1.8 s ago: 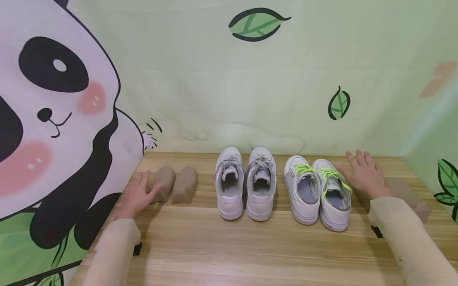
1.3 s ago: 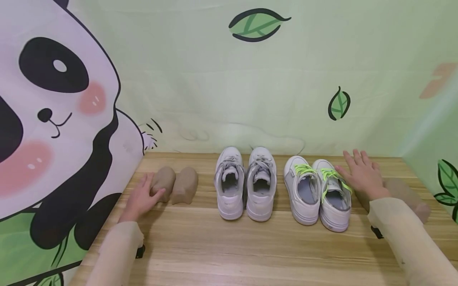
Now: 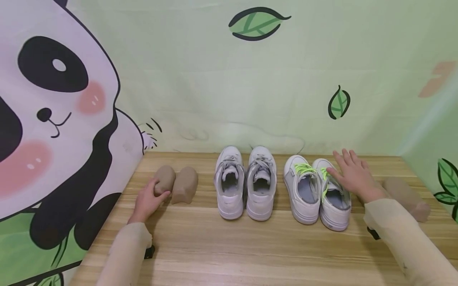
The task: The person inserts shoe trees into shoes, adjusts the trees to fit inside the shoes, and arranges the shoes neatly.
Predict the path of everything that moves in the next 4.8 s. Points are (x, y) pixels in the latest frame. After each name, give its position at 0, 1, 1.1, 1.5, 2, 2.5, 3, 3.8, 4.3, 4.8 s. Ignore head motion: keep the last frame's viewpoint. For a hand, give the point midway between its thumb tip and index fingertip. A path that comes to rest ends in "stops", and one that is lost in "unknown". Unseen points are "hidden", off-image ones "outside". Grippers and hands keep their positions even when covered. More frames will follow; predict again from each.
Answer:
brown foam shoe tree: (164, 181) (163, 181) (163, 181) (161, 181) (161, 180) (163, 179) (169, 178) (180, 178) (186, 178) (191, 178)
left hand: (167, 182) (166, 183) (165, 183) (163, 183) (162, 181) (164, 180) (169, 179) (178, 179) (185, 179) (190, 178)

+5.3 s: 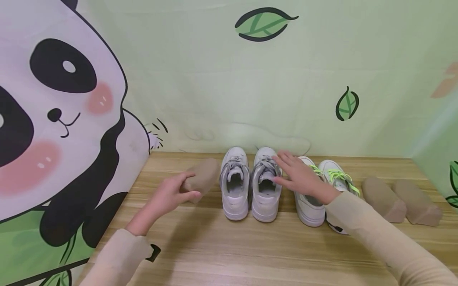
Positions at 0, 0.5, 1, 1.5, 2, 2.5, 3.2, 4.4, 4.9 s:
brown foam shoe tree: (202, 179) (207, 182) (212, 186) (216, 189) (217, 192) (218, 194) (221, 195) (232, 195) (234, 193)
left hand: (198, 180) (203, 183) (206, 187) (209, 189) (210, 192) (211, 193) (213, 194) (225, 192) (228, 190)
right hand: (267, 166) (261, 167) (254, 167) (247, 167) unknown

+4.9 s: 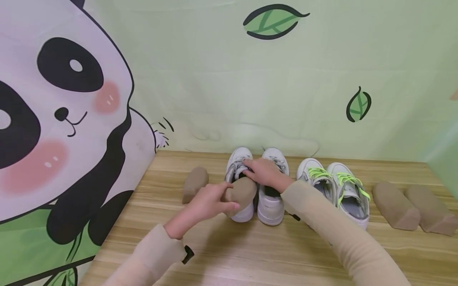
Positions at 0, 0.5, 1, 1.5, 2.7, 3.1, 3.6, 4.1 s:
left hand: (233, 191) (236, 191) (239, 191) (239, 192) (240, 193) (240, 193) (248, 192) (247, 193)

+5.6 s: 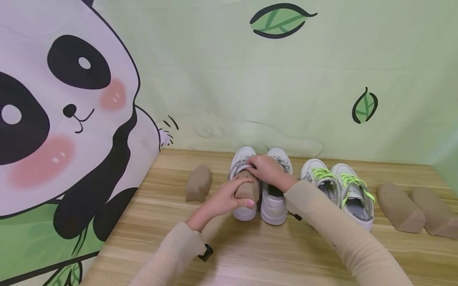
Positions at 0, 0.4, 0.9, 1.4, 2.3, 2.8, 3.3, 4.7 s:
left hand: (250, 187) (250, 186) (250, 183) (251, 181) (248, 181) (247, 178) (248, 177) (244, 177)

